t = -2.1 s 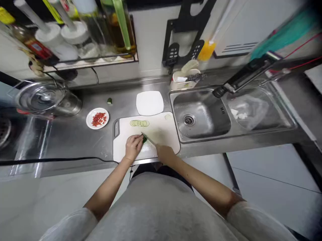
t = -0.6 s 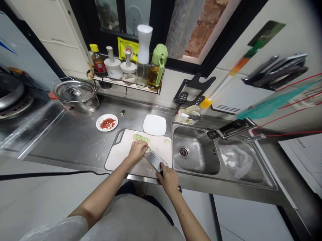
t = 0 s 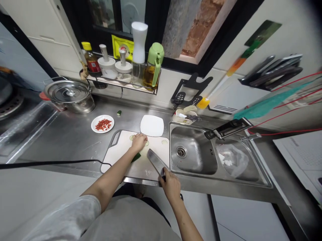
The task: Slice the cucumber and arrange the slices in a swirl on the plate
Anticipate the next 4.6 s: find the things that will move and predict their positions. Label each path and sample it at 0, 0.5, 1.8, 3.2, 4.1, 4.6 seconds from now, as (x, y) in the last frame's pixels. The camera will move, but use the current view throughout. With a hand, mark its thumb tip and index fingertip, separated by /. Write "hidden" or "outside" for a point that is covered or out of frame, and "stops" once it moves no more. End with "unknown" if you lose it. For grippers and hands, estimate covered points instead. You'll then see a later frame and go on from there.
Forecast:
kitchen knife: (157, 163) (158, 163) (144, 159) stops
left hand: (146, 140)/(147, 141) (143, 136)/(143, 136) (135, 155)/(138, 152) stops
right hand: (163, 176)/(164, 169) (164, 173)/(163, 168) (150, 170)/(150, 170) (151, 171)/(147, 170) stops

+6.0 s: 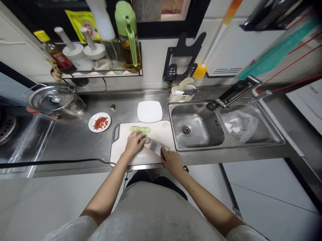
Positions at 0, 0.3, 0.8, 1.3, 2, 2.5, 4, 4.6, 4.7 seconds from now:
kitchen knife: (158, 149) (159, 149) (162, 146) (163, 147) (161, 146) (161, 147) (164, 143) (167, 142) (167, 142)
large cucumber piece: hidden hidden (140, 147) (140, 147) (140, 145) (117, 141) (114, 135) stops
cucumber slice: (148, 141) (149, 143) (150, 130) stops
left hand: (145, 139)/(146, 135) (148, 140)/(148, 139) (147, 129)/(149, 128) (144, 127)/(145, 127) (139, 149)/(140, 138) (119, 145)/(114, 136) (139, 137)/(139, 133) (148, 129)/(147, 128) (147, 130)/(147, 128)
right hand: (162, 157)/(163, 148) (165, 158)/(164, 149) (169, 156)/(170, 149) (170, 156)/(171, 149) (167, 155)/(169, 149) (166, 156)/(169, 149) (168, 153)/(169, 149) (170, 152)/(171, 148) (171, 152)/(171, 148)

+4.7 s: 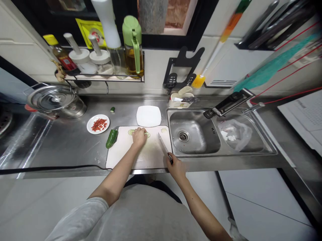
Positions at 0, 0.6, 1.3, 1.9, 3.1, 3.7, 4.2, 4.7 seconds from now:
kitchen knife: (165, 147) (164, 147) (160, 148) (142, 156) (138, 156) (138, 157) (142, 161) (144, 161)
cucumber slice: (148, 135) (148, 135) (137, 144) (131, 151) (130, 150) (131, 150) (131, 150) (128, 153)
left hand: (145, 134)/(146, 133) (146, 135)/(146, 134) (136, 143)/(136, 140) (125, 148)/(128, 146) (126, 148)/(128, 146) (126, 148)/(128, 146) (128, 149)/(128, 147) (124, 153)/(125, 151)
right hand: (168, 157)/(168, 153) (167, 157)/(168, 153) (164, 158)/(163, 156) (150, 163)/(151, 166) (145, 163)/(146, 164) (147, 164)/(145, 163) (154, 171)/(152, 170) (153, 169)/(152, 170)

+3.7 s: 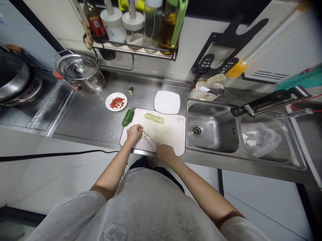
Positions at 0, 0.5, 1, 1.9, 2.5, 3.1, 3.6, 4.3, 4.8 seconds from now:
kitchen knife: (152, 141) (155, 146) (157, 146) (163, 143) (175, 143) (175, 143) (162, 143) (153, 142) (153, 143)
cucumber slice: (161, 120) (161, 120) (161, 120) (161, 120) (161, 121) (157, 124) (146, 135) stops
cucumber slice: (145, 133) (146, 133) (142, 135) (134, 134) (134, 134) (134, 134) hidden hidden hidden
left hand: (141, 130)/(143, 129) (142, 132)/(142, 130) (139, 135)/(139, 133) (131, 131)/(133, 129) (160, 120)/(160, 117) (156, 124)/(158, 124) (143, 133)/(146, 131) stops
right hand: (160, 149)/(158, 148) (166, 157)/(163, 155) (166, 155)/(164, 156) (170, 153)/(170, 151) (180, 154)/(180, 152) (180, 154)/(180, 152) (169, 153)/(169, 152) (161, 152)/(161, 151) (161, 152)/(160, 151)

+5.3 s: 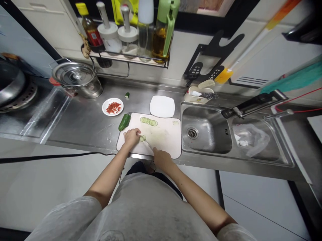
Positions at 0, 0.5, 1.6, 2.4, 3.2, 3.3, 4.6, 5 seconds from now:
kitchen knife: (149, 145) (150, 149) hidden (158, 148) (170, 146) (170, 146) (169, 145) (163, 146)
cucumber slice: (143, 139) (143, 139) (137, 138) (131, 137) stops
cucumber slice: (155, 123) (155, 123) (155, 123) (155, 123) (155, 123) (156, 123) (153, 129) (147, 135)
left hand: (139, 135)/(140, 133) (138, 135)/(140, 133) (135, 137)/(137, 136) (129, 135)/(130, 135) (154, 123)/(153, 122) (154, 124)/(154, 122) (150, 130)/(154, 128) (144, 133)/(149, 131)

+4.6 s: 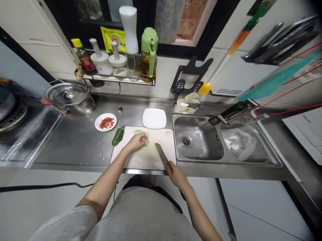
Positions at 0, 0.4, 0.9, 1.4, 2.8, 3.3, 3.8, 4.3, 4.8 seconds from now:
kitchen knife: (163, 156) (157, 158) (147, 157) (147, 157) (151, 163) stops
cucumber slice: (146, 141) (140, 148) (139, 149) (140, 149) (141, 150) (137, 150) (127, 153) stops
left hand: (143, 142)/(147, 140) (137, 146)/(142, 144) (135, 148)/(137, 145) (135, 146)/(137, 145) (138, 149)/(138, 146) (138, 148)/(137, 148) (127, 151)/(127, 150) (122, 152)/(124, 149) (123, 151)/(123, 146)
right hand: (168, 166)/(167, 164) (163, 167)/(162, 166) (155, 165)/(154, 165) (154, 165)/(153, 165) (162, 176)/(159, 174) (162, 175)/(159, 173) (162, 174)/(158, 170) stops

